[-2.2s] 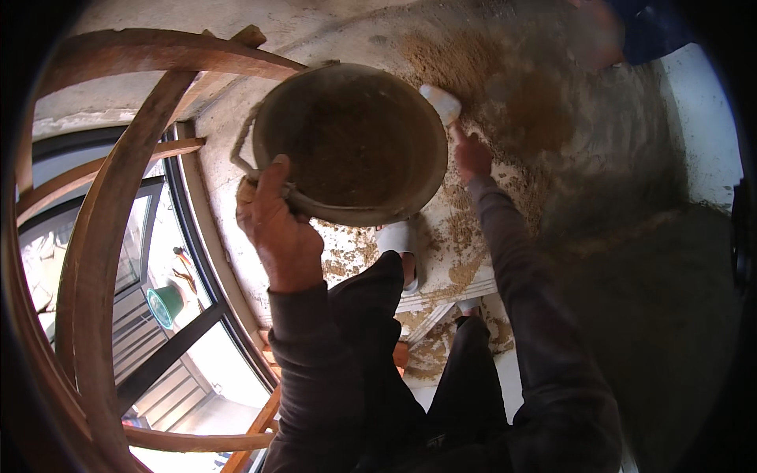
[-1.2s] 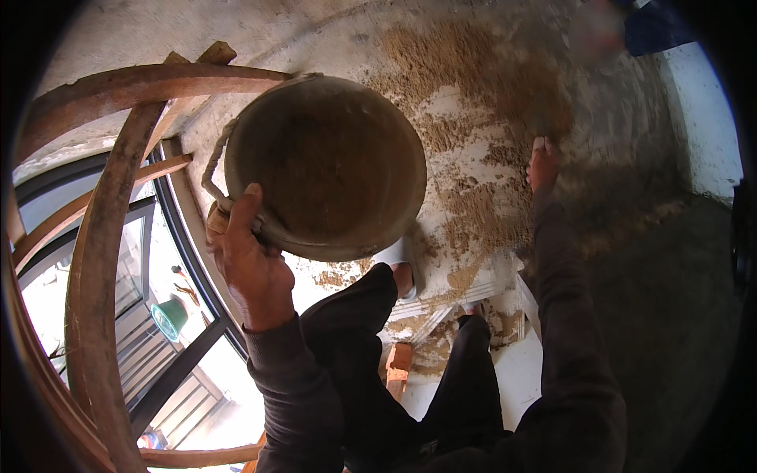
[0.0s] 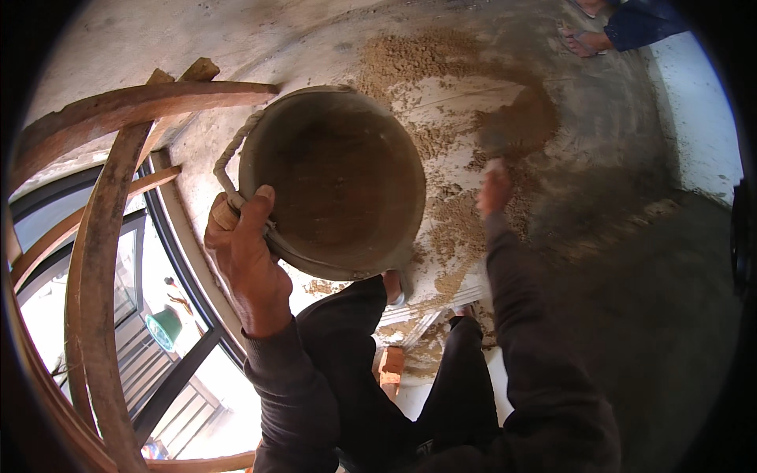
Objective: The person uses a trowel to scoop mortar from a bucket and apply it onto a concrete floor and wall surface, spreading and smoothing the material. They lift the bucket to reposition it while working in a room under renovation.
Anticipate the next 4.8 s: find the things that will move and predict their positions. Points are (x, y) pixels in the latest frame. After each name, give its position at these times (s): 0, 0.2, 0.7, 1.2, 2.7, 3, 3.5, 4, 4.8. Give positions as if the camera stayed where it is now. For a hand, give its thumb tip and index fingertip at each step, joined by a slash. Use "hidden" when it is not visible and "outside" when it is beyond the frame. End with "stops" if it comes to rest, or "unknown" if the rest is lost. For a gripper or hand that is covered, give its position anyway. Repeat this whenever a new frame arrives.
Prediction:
mortar-coated bucket with rope handle: (332, 183) (331, 177) (355, 181) (361, 184) (366, 185) (359, 189) (350, 193) (351, 186) (330, 195)
steel trowel with wooden handle: (492, 144) (448, 138) (506, 154) (529, 138) (510, 226) (532, 193) (431, 106) (490, 55) (364, 64)
left hand: (266, 193)/(269, 186) (265, 198)/(267, 191) (278, 182)/(281, 183) (278, 202)/(283, 177) (289, 202)/(295, 180) (284, 197)/(283, 189) (281, 196)/(275, 194) (292, 191)/(284, 206) (288, 203)/(272, 225)
right hand: (492, 167)/(496, 160) (461, 172)/(470, 158) (506, 177)/(510, 173) (527, 160)/(533, 157) (496, 236)/(497, 236) (512, 209)/(517, 209) (448, 137)/(448, 117) (484, 79)/(489, 70) (388, 80)/(385, 70)

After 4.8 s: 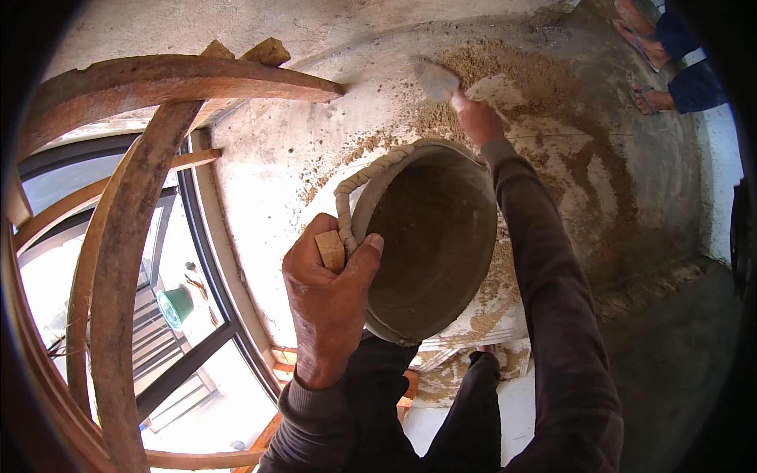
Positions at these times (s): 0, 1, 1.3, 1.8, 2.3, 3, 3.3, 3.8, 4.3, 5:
mortar-coated bucket with rope handle: (423, 241) (415, 243) (407, 239) (409, 245) (430, 254) (461, 274) (464, 279) (464, 253) (459, 249) (446, 250)
steel trowel with wooden handle: (440, 83) (411, 83) (463, 63) (457, 67) (537, 102) (520, 131) (615, 184) (500, 191) (543, 244) (486, 249)
left hand: (372, 240)/(349, 262) (370, 241)/(353, 256) (361, 240)/(346, 253) (360, 246)/(343, 263) (375, 252)/(354, 272) (403, 263)/(384, 281) (406, 269)/(384, 281) (393, 238)/(373, 268) (393, 236)/(374, 253) (374, 247)/(370, 239)
right hand: (463, 104)/(460, 93) (437, 103)/(429, 92) (471, 80)/(471, 75) (472, 89)/(467, 79) (540, 127)/(545, 115) (537, 167)/(540, 157) (603, 198)/(611, 198) (499, 232)/(507, 215) (523, 268)/(538, 260) (484, 290)/(497, 276)

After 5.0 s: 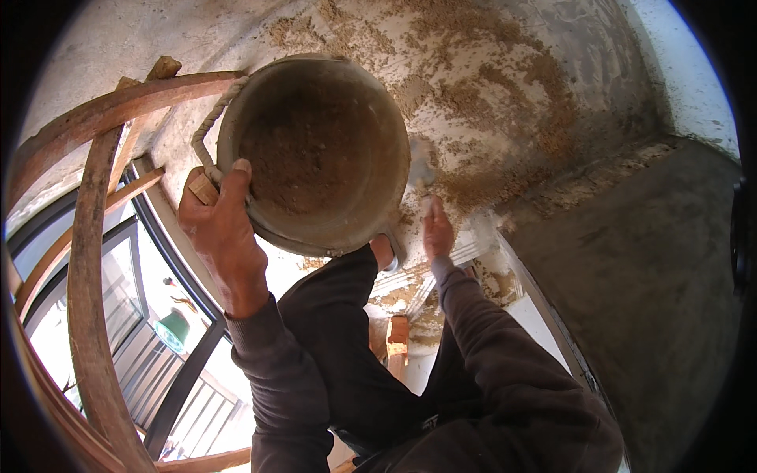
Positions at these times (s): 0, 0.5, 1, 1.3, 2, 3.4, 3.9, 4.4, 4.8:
mortar-coated bucket with rope handle: (313, 155) (317, 162) (325, 160) (320, 170) (331, 172) (337, 167) (346, 156) (354, 163) (352, 164)
steel trowel with wooden handle: (421, 170) (412, 116) (502, 135) (485, 124) (550, 140) (565, 146) (515, 173) (497, 186) (490, 125)
left hand: (244, 169)/(245, 167) (247, 167)/(240, 195) (254, 164)/(246, 186) (252, 170)/(243, 191) (259, 175)/(250, 191) (260, 169)/(253, 170) (275, 150)/(266, 159) (280, 155)/(271, 170) (279, 160)/(263, 192)
right hand: (432, 211)/(441, 194) (429, 152)/(435, 137) (491, 156)/(498, 153) (483, 151)/(494, 149) (556, 145)/(545, 146) (547, 146)/(545, 153) (504, 183)/(497, 182) (482, 202)/(477, 198) (468, 169)/(480, 166)

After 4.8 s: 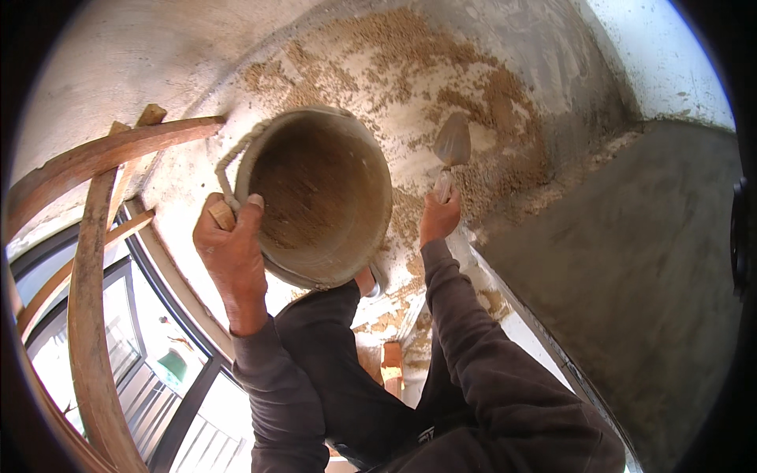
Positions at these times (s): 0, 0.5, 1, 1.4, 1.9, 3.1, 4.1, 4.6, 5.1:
mortar-coated bucket with rope handle: (313, 197) (312, 201) (304, 207) (305, 203) (284, 198) (341, 114) outside outside outside
steel trowel with wooden handle: (451, 147) (454, 116) (480, 110) (502, 104) (505, 102) (514, 118) (503, 12) (484, 19) (563, 33)
left hand: (253, 199)/(241, 226) (260, 204)/(246, 229) (256, 203)/(244, 226) (255, 197)/(243, 223) (239, 187)/(230, 215) (302, 115)/(284, 130) outside outside outside
right hand: (434, 191)/(446, 187) (452, 164)/(464, 149) (497, 139)/(500, 124) (519, 125)/(519, 111) (512, 110)/(515, 105) (512, 135)/(516, 136) (544, 64)/(536, 33) (535, 51)/(516, 44) (583, 52)/(569, 52)

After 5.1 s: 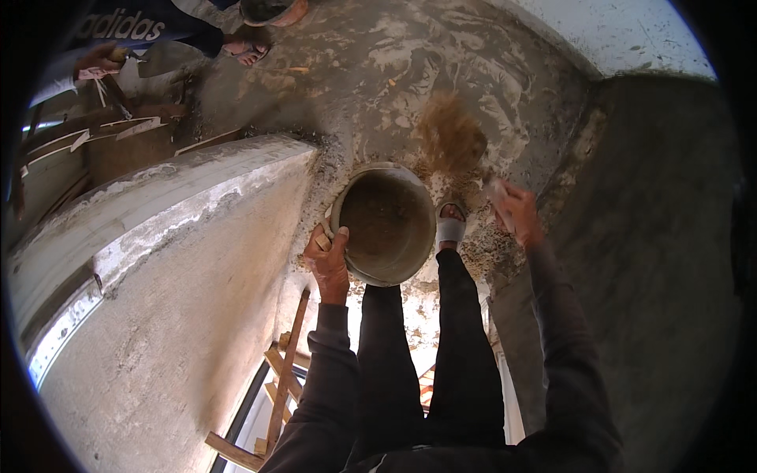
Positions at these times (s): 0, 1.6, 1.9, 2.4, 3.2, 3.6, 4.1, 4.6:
mortar-coated bucket with rope handle: (383, 223) (421, 222) (406, 206) (396, 212) (443, 199) (465, 199) (457, 194) (431, 199)
steel trowel with wooden handle: (478, 169) (417, 243) (442, 210) (566, 141) (475, 191) (458, 198) (439, 219) (528, 203)
left hand: (345, 231)/(337, 221) (384, 202)/(378, 189) (362, 200)/(353, 184) (352, 209)/(342, 194) (408, 188)/(397, 172) (457, 160)/(448, 148) (428, 168)/(418, 155) (395, 182)/(386, 170)
right hand: (497, 197)/(490, 183) (461, 255)/(453, 241) (487, 240)/(479, 226) (574, 169)/(568, 161) (513, 235)/(516, 210) (483, 224)/(484, 198) (485, 240)/(474, 231) (539, 228)/(535, 216)

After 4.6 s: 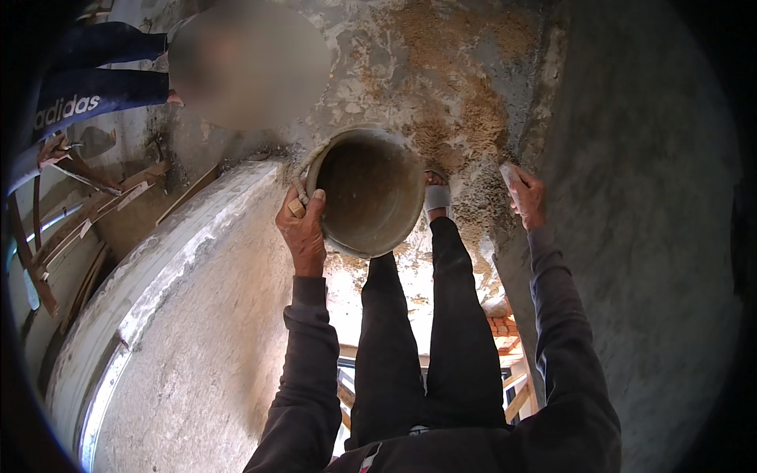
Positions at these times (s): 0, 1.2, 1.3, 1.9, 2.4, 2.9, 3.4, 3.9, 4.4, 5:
mortar-coated bucket with rope handle: (365, 192) (371, 201) (365, 200) (348, 184) (313, 187) (293, 179) (284, 173) (267, 170) (298, 160) (310, 202)
steel trowel with wooden handle: (496, 154) (383, 148) (378, 148) (370, 205) (343, 26) outside (301, 125) (317, 139) (324, 160) (333, 110)
left hand: (321, 190)/(315, 179) (331, 187)/(325, 195) (329, 179)/(322, 189) (294, 183)/(296, 180) (273, 207)/(270, 198) (258, 204)/(259, 197) (253, 179)/(255, 183) (235, 155)/(240, 166) (270, 192)/(267, 189) (293, 234)/(291, 233)
right hand: (513, 179)/(509, 166) (440, 173)/(413, 153) (436, 175)/(409, 155) (414, 193)/(401, 184) (369, 37)/(367, 32) outside (357, 129)/(321, 109) (347, 123)/(329, 124) (358, 124)/(344, 130) (363, 89)/(344, 87)

